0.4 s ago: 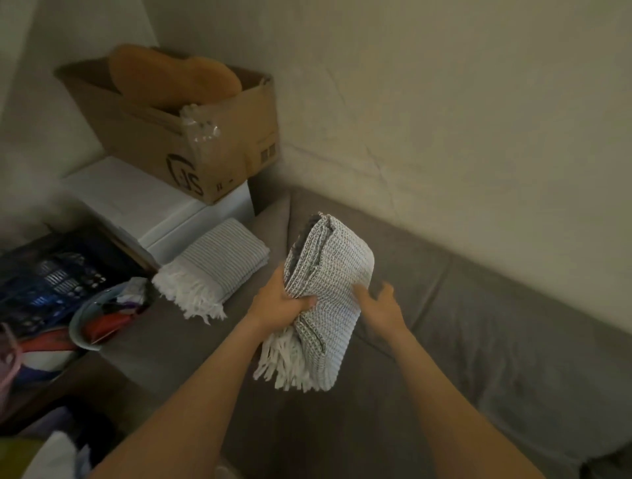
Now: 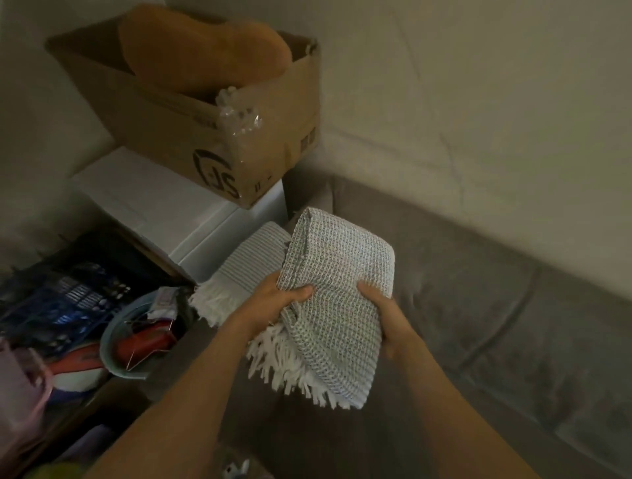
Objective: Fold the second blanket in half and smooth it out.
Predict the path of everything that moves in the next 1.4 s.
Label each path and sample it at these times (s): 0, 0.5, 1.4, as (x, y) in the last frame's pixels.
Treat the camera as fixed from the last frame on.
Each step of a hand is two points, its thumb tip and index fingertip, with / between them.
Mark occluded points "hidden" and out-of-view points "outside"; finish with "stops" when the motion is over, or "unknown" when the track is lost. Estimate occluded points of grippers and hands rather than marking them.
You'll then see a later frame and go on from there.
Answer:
folded grey-white woven fringed blanket: (331, 304) (271, 257) (264, 263)
left hand: (316, 291)/(312, 273) (245, 238)/(243, 220) (262, 258)/(246, 236)
right hand: (354, 286)/(355, 284) (282, 250)/(306, 249) (277, 257)/(287, 229)

